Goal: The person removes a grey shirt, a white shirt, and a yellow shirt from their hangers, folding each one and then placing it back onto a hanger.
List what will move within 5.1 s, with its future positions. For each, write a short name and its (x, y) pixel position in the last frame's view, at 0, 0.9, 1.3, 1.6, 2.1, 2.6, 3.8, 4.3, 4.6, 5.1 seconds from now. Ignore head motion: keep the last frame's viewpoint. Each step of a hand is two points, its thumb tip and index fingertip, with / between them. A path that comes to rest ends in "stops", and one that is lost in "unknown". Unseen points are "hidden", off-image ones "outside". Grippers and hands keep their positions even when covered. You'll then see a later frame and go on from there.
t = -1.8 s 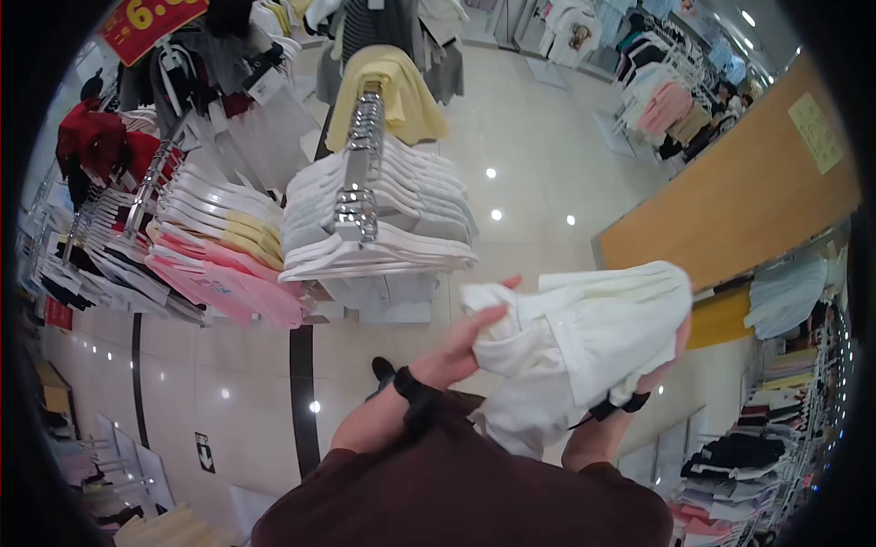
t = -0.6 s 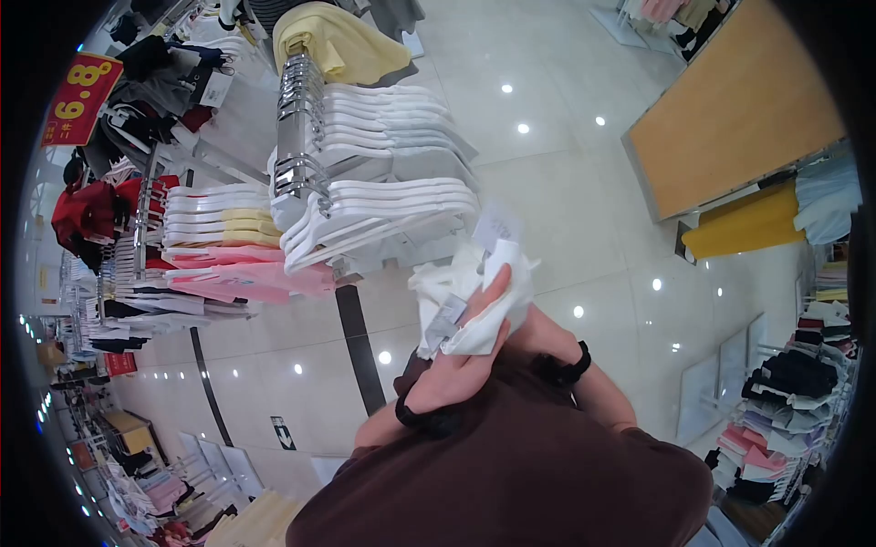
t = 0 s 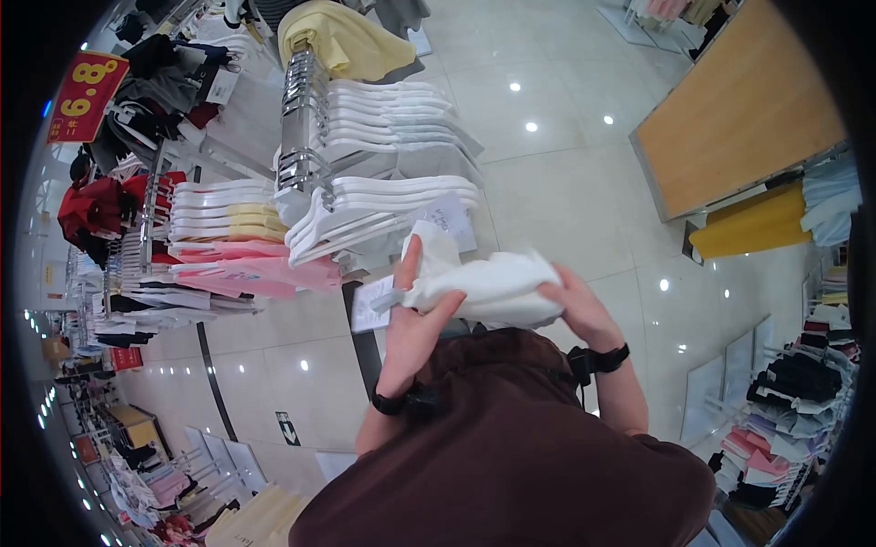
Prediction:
white camisole top: (427, 267) (388, 276) (393, 275) (378, 289) (356, 268) (459, 266) (444, 333) (418, 310) (458, 293) (514, 293)
white ruffled shirt: (500, 287) (571, 268) outside (314, 41) (380, 61) stops
left hand: (461, 295)/(420, 242) (411, 289)/(413, 254) (384, 291)/(393, 261) (368, 295)/(383, 268) (359, 288)/(377, 255) (435, 288)/(444, 233) (435, 332)/(443, 311) (405, 305)/(401, 275) (394, 293)/(385, 268) (494, 321)/(485, 283)
right hand: (542, 280)/(529, 270) (627, 232)/(596, 227) (427, 7)/outside (334, 19)/(303, 2) (397, 129)/(396, 91) (447, 302)/(435, 278) (531, 325)/(527, 296) (473, 347)/(455, 334) (521, 272)/(492, 281) (520, 278)/(501, 284)

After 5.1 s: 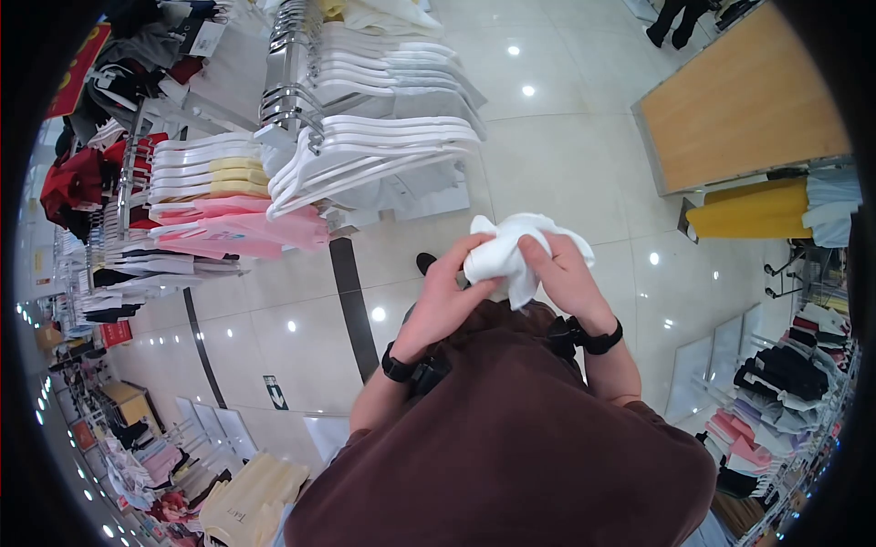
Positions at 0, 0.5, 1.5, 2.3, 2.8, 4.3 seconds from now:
white camisole top: (520, 250) (533, 253) (616, 276) (438, 233) (300, 242) (362, 222)
white plastic hanger: (356, 170) (356, 170) (356, 170) (356, 170) (354, 163) (612, 137)
left hand: (497, 280)/(487, 238) (511, 296)/(511, 240) (526, 293)/(530, 286) (350, 238)/(354, 226) (342, 236)/(345, 231) (345, 222)/(341, 234)
right hand: (528, 235)/(506, 240) (575, 214)/(536, 220) (706, 268)/(677, 268) (520, 214)/(524, 217) (384, 125)/(380, 107) (665, 145)/(597, 161)

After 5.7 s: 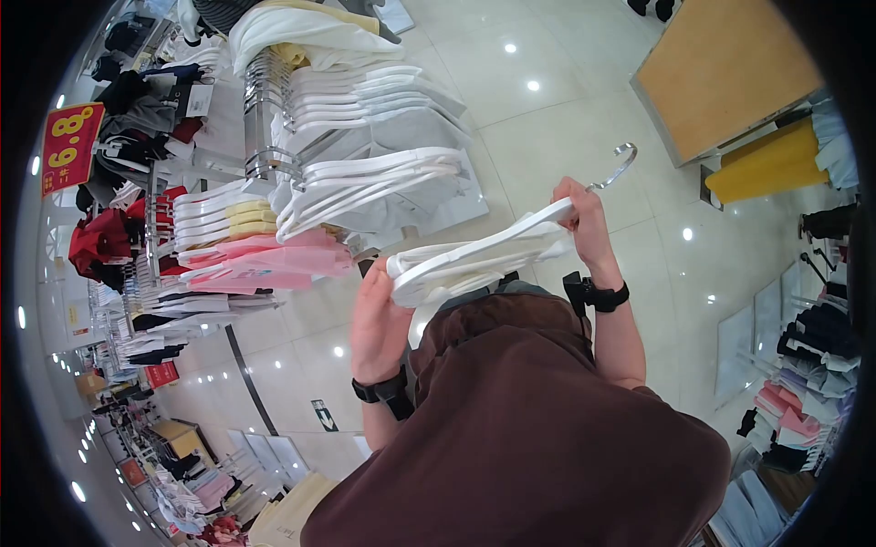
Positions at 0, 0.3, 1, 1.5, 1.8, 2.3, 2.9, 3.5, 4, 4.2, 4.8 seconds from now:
white camisole top: (486, 267) (491, 255) (471, 254) (463, 250) (474, 256) (494, 266) (469, 248) (451, 239) (479, 236) (480, 230) (543, 182)
white plastic hanger: (527, 226) (527, 219) (489, 242) (433, 219) (444, 219) (480, 233) (466, 222) (446, 239) (472, 204) (479, 210) (510, 160)
bunch of empty white hangers: (370, 171) (370, 171) (370, 171) (370, 171) (370, 171) (370, 171) (370, 171) (370, 171) (370, 171) (370, 171) (367, 194)
left hand: (381, 272)/(397, 261) (405, 256)/(404, 257) (422, 264)/(414, 256) (364, 278)/(360, 267) (374, 278)/(369, 256) (412, 272)/(414, 245) (372, 261)/(367, 248) (402, 243)/(387, 244) (399, 240)/(398, 226) (364, 225)/(370, 212) (335, 212)/(352, 199)
right hand: (572, 187)/(564, 213) (562, 191)/(567, 213) (502, 242)/(505, 230) (537, 214)/(536, 203) (536, 220)/(545, 222) (514, 243)/(534, 244) (522, 239)/(520, 231) (501, 255)/(496, 241) (517, 223)/(519, 212) (531, 217)/(532, 209) (551, 171)/(550, 159)

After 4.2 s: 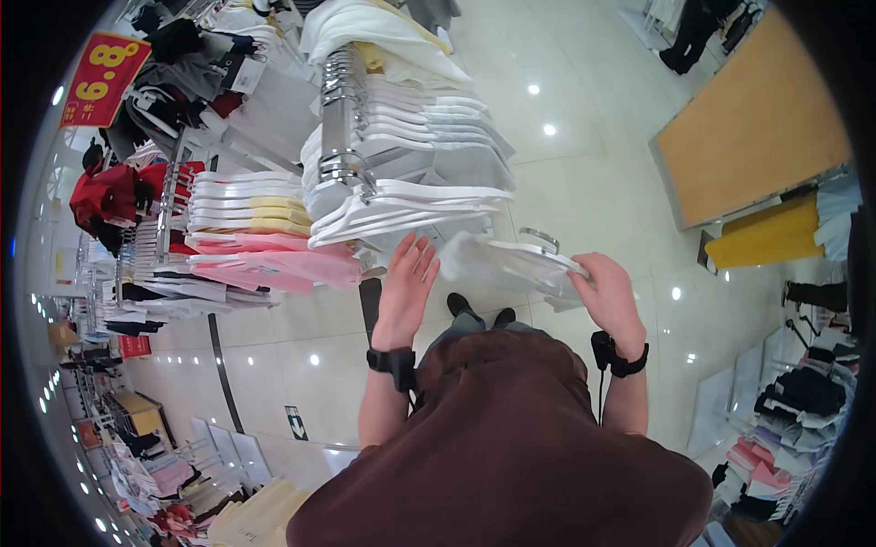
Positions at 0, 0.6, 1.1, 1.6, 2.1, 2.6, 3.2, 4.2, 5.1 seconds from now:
white camisole top: (504, 271) (563, 234) (451, 189) (393, 199) (392, 216) (371, 211) (384, 202) stops
white ruffled shirt: (376, 34) (376, 34) (376, 34) (376, 34) (376, 34) (376, 34) (376, 34) (362, 39) (398, 46)
white plastic hanger: (520, 254) (558, 214) (426, 152) (385, 178) (380, 195) (362, 179) stops
white plastic hanger: (397, 219) (407, 231) (408, 252) (408, 247) (414, 251) (418, 253) (395, 226) stops
bunch of empty white hangers: (408, 201) (404, 216) (408, 233) (411, 229) (417, 234) (423, 236) (401, 212) stops
left hand: (414, 250)/(417, 237) (379, 229)/(397, 220) (390, 247)/(399, 247) (390, 242)/(411, 236) (401, 247)/(424, 242) (410, 250)/(434, 245) (351, 263)/(357, 252) (309, 251)/(315, 249) (300, 263)/(305, 252)
right hand: (575, 272)/(576, 264) (600, 234)/(601, 222) (452, 150)/(445, 133) (406, 167)/(399, 162) (420, 175)/(408, 175) (390, 166)/(390, 156) (443, 167)/(432, 155) (299, 39)/(295, 18) (329, 32)/(333, 17)

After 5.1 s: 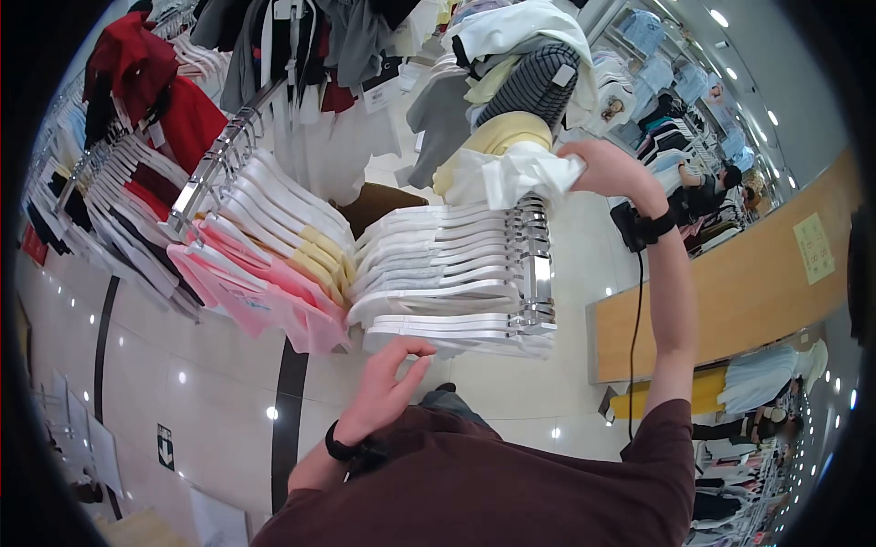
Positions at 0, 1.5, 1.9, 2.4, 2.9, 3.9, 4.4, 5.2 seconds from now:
white ruffled shirt: (513, 178) (585, 421) (538, 394) (509, 398) (483, 389) (505, 410) (520, 424) (536, 432)
left hand: (422, 360)/(426, 350) (515, 406)/(521, 364) (471, 400)/(491, 365) (424, 389)/(440, 370) (504, 400)/(534, 382) (490, 397)/(488, 371) (510, 408)/(508, 387) (506, 424)/(514, 395)
right hand: (564, 177)/(561, 159) (660, 383)/(661, 368) (640, 382)/(631, 369) (629, 376)/(612, 366) (482, 429)/(472, 399) (562, 424)/(555, 400) (573, 432)/(563, 410) (589, 419)/(567, 409)

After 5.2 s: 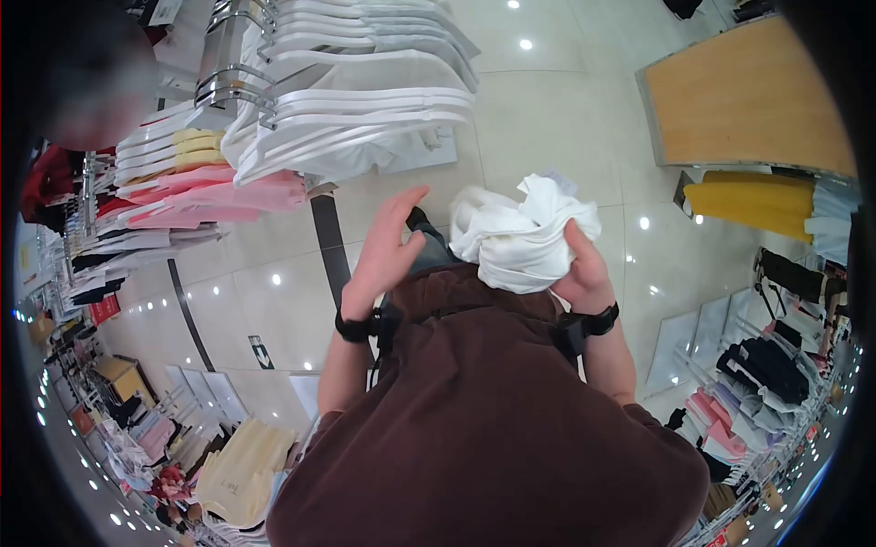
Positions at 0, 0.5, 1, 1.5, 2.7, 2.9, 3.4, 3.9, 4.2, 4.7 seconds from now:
white ruffled shirt: (523, 235) (567, 244) (480, 226) (469, 269) (463, 230) (426, 222) (353, 194) (276, 206) (279, 209) (291, 191)
white plastic hanger: (335, 137) (335, 137) (335, 137) (335, 137) (335, 137) (335, 137) (335, 137) (328, 142) (332, 147) (509, 78)
left hand: (425, 236)/(426, 189) (462, 213)/(483, 210) (437, 270)/(442, 255) (463, 300)/(487, 245) (420, 208)/(428, 187) (373, 202)/(377, 181) (309, 199)/(319, 194) (316, 229)/(326, 216) (304, 216)/(312, 205) (299, 202)/(310, 199)
right hand: (566, 218)/(529, 199) (682, 219)/(631, 175) (536, 232)/(541, 216) (502, 260)/(494, 242) (513, 224)/(490, 231) (470, 233)/(447, 230) (428, 175)/(420, 168) (336, 108)/(340, 88) (328, 100)/(341, 92) (511, 81)/(516, 82)

